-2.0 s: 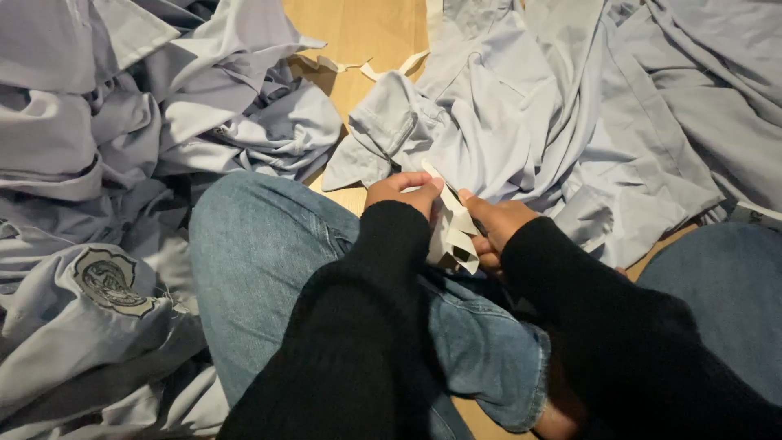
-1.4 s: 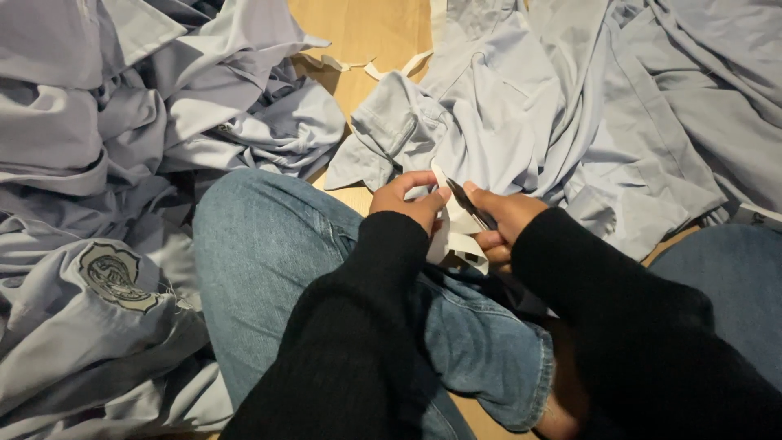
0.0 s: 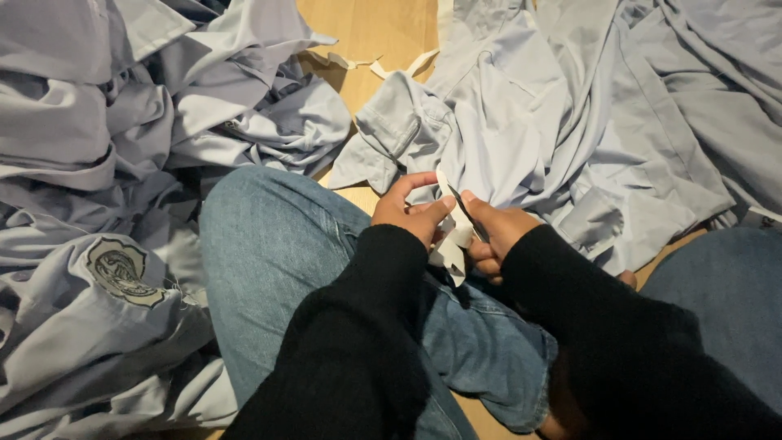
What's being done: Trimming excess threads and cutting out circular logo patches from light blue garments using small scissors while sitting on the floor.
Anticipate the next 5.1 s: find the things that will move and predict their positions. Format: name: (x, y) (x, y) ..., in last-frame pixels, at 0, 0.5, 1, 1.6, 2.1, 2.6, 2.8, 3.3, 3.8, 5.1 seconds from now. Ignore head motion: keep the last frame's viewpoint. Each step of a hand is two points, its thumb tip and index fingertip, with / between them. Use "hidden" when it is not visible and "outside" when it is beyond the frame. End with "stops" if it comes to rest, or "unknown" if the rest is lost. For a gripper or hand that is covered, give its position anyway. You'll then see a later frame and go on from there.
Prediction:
small black thread snips: (468, 215) (467, 212) (468, 212) (470, 215) (491, 198) (496, 183) (506, 175) (524, 176) hidden (546, 196)
left hand: (452, 201)/(438, 181) (452, 205)/(438, 182) (455, 209)/(443, 185) (459, 211)/(445, 185) (453, 218)/(450, 193) (465, 180)/(443, 191) (454, 191)/(438, 204) (487, 210)/(475, 217) (429, 149)/(444, 151) (433, 167)/(420, 136)
right hand: (464, 192)/(469, 237) (471, 195)/(467, 242) (471, 198)/(468, 244) (465, 204)/(471, 251) (480, 159)/(495, 207) (479, 208)/(484, 219) (484, 202)/(489, 214) (501, 195)/(502, 202) (508, 188)/(524, 220) (512, 210)/(514, 222)

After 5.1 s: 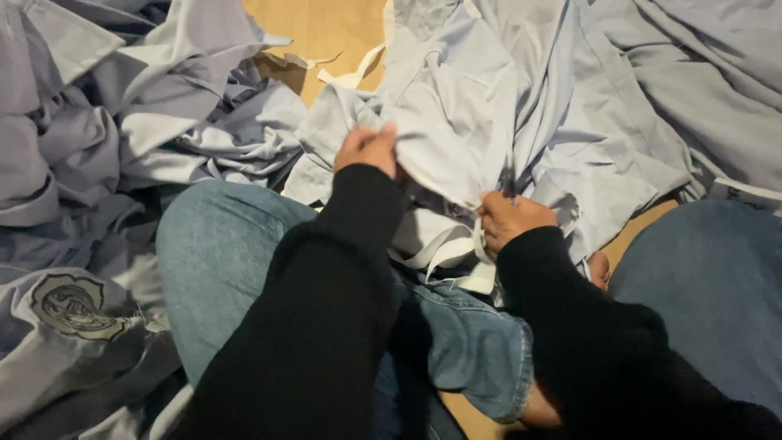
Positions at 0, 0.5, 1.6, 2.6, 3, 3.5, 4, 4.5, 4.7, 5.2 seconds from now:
small black thread snips: (512, 189) (452, 152) (470, 153) (478, 147) (486, 138) (485, 144) (484, 168) (499, 159) (495, 157) (466, 164)
light blue shirt with white patch backing: (450, 126) (430, 123) (430, 128) (432, 124) (431, 123) stops
left hand: (401, 167)/(386, 137) (407, 170)/(386, 187) (385, 167)/(392, 173) (429, 199)/(425, 176) (404, 172)/(396, 171) (388, 159)/(361, 161) (362, 166)/(337, 168) (460, 195)/(412, 197) (443, 195)/(418, 200) (378, 161)/(372, 167)
right hand: (481, 206)/(483, 219) (415, 145)/(440, 165) (442, 178)/(450, 172) (444, 154)/(461, 160) (463, 157)/(471, 165) (453, 156)/(464, 175) (449, 191)/(467, 188) (470, 185)/(479, 181) (461, 178)/(467, 174) (436, 186)/(442, 180)

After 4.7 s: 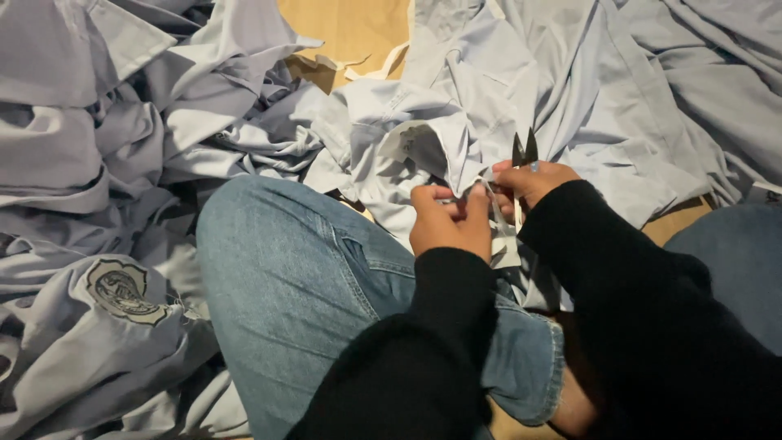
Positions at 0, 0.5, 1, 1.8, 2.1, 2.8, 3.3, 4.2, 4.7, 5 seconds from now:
small black thread snips: (525, 158) (498, 164) (480, 174) (491, 210) (468, 224) (495, 189) (497, 185) (474, 195) (466, 194) (467, 196)
left hand: (475, 193)/(449, 199) (408, 160)/(402, 166) (437, 174)/(418, 152) (424, 170)/(420, 156) (419, 150)/(399, 147) (434, 135)/(428, 111) (444, 157)/(427, 113) (439, 172)/(424, 127) (446, 169)/(422, 133) (441, 174)/(426, 132)
right hand: (490, 178)/(496, 174) (467, 185)/(472, 179) (454, 192)/(458, 191) (471, 178)/(459, 225) (451, 248)/(459, 260) (453, 215)/(468, 206) (502, 162)/(465, 214) (474, 175)/(447, 218) (466, 176)/(446, 218) (466, 180)/(447, 223)

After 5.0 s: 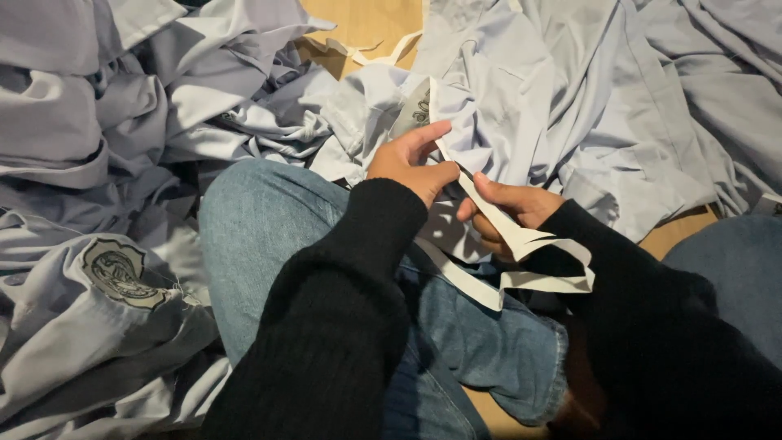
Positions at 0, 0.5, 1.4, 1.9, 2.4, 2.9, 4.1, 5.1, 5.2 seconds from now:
small black thread snips: (481, 193) (480, 192) (470, 190) (466, 197) (465, 194) (472, 202) (478, 212) (478, 203) (477, 201)
left hand: (457, 169)/(442, 125) (454, 177)/(444, 127) (451, 183)/(443, 131) (438, 184)/(431, 133) (444, 191)/(436, 138) (450, 198)/(444, 145) (455, 176)/(437, 141) (457, 186)/(435, 143) (458, 185)/(435, 142)
right hand: (481, 177)/(459, 219) (484, 175)/(460, 216) (475, 180)/(453, 221) (468, 187)/(452, 223) (465, 182)/(455, 224) (462, 179)/(476, 236) (467, 177)/(453, 217) (472, 175)/(464, 210) (472, 174)/(465, 210)

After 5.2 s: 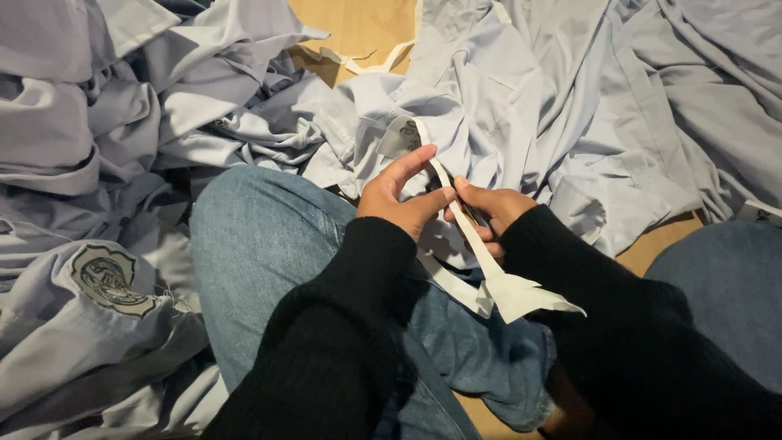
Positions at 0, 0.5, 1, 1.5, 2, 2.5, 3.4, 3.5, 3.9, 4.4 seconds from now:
left hand: (449, 190)/(427, 149) (446, 187)/(430, 149) (438, 167)/(432, 156) (434, 177)/(418, 171) (438, 183)/(422, 177) (434, 174)/(434, 177) (427, 168)/(424, 171) (424, 171)/(423, 173) (426, 176)/(423, 175) (430, 185)/(429, 187)

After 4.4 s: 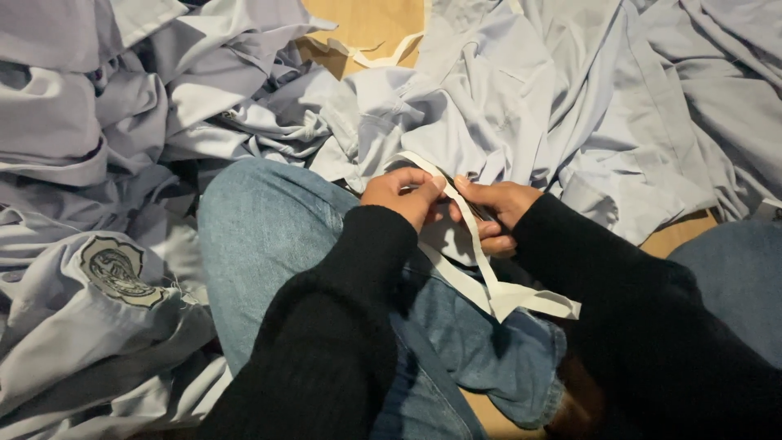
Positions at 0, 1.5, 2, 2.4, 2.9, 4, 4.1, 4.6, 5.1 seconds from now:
small black thread snips: (469, 204) (472, 199) (483, 205) (458, 176) (464, 190) (460, 203) stops
left hand: (438, 180)/(437, 182) (439, 185)/(432, 180) (421, 157)/(412, 164) (430, 166)/(421, 166) (429, 174)/(420, 172) (425, 177)/(407, 160) (425, 177)/(407, 160) (427, 179)/(406, 161) (431, 181)/(411, 161)
right hand: (458, 179)/(454, 219) (464, 187)/(463, 220) (483, 190)/(485, 234) (462, 163)/(459, 212) (461, 169)/(450, 215) (452, 177)/(442, 217) (452, 177)/(441, 216) (454, 182)/(444, 219) (452, 184)/(443, 218)

